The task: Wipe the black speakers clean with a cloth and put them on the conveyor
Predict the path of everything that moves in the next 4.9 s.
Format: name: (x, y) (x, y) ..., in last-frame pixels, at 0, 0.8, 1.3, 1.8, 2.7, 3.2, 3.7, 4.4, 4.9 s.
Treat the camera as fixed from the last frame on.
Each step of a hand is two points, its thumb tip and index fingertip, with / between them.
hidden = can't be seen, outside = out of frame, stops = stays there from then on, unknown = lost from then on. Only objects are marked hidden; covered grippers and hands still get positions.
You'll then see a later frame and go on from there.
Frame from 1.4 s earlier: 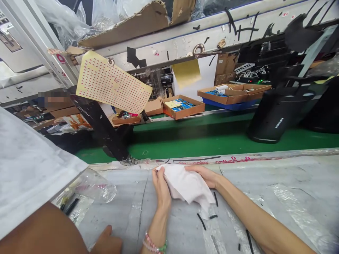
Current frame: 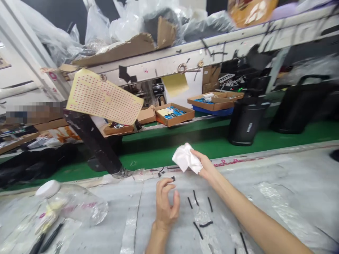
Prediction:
white cloth: (186, 158) (240, 106) (298, 150) (268, 159) (226, 177) (209, 167) (242, 170) (179, 181) (262, 181)
black speaker with handle: (247, 121) (241, 122) (228, 182) (215, 175) (205, 194) (203, 192) (207, 192) (205, 187) (204, 190)
left hand: (173, 192)/(176, 187) (174, 182)/(175, 180) (150, 184)/(160, 174) unknown
right hand: (189, 150)/(187, 149) (234, 90)/(235, 95) (272, 123)/(274, 144) (272, 146)/(259, 156) (209, 187)/(205, 173) (210, 176)/(200, 166) (243, 160)/(239, 166) (177, 208)/(167, 189) (265, 170)/(257, 175)

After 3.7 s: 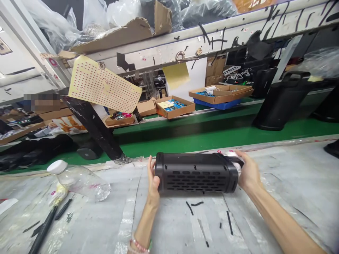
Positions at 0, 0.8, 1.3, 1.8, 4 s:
white cloth: (233, 159) (174, 166) (251, 169) (242, 170) hidden
left hand: (156, 170)/(150, 157) (157, 169)/(164, 166) (157, 167)/(162, 162) (155, 180)/(150, 160) unknown
right hand: (235, 149)/(231, 155) (170, 188)/(163, 172) (255, 159)/(248, 164) (225, 151)/(225, 160) unknown

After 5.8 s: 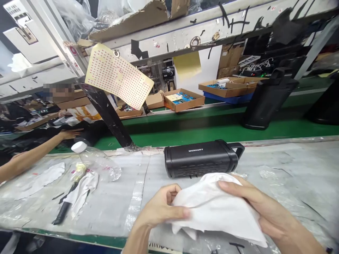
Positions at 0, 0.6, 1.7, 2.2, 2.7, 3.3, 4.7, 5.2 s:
white cloth: (217, 207) (199, 210) (189, 201) (220, 195) (205, 182) (188, 168) (213, 159) (208, 157)
black speaker with handle: (200, 159) (200, 159) (200, 159) (200, 159) (202, 162) (203, 166) (202, 167) (200, 167)
clear plastic bottle with white cap: (99, 162) (99, 162) (141, 166) (110, 150) (113, 148) stops
left hand: (190, 215)/(180, 200) (108, 162)/(68, 163) (138, 171)/(143, 162) (119, 152)/(94, 151) (174, 158)/(171, 151) (175, 167)/(171, 154) stops
right hand: (216, 189)/(209, 182) (200, 193)/(196, 194) (188, 185)/(185, 183) (224, 186)/(220, 177) unknown

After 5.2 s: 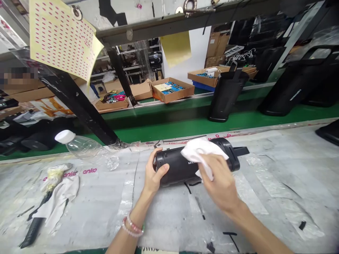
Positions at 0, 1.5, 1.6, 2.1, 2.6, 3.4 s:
white cloth: (202, 152) (219, 150) (211, 152) (199, 152) (196, 154) (195, 151)
right hand: (205, 162)/(198, 154) (216, 155)/(213, 149) (207, 160)/(204, 154) (194, 170)/(183, 163) (192, 153)/(190, 151) (191, 151)/(194, 154)

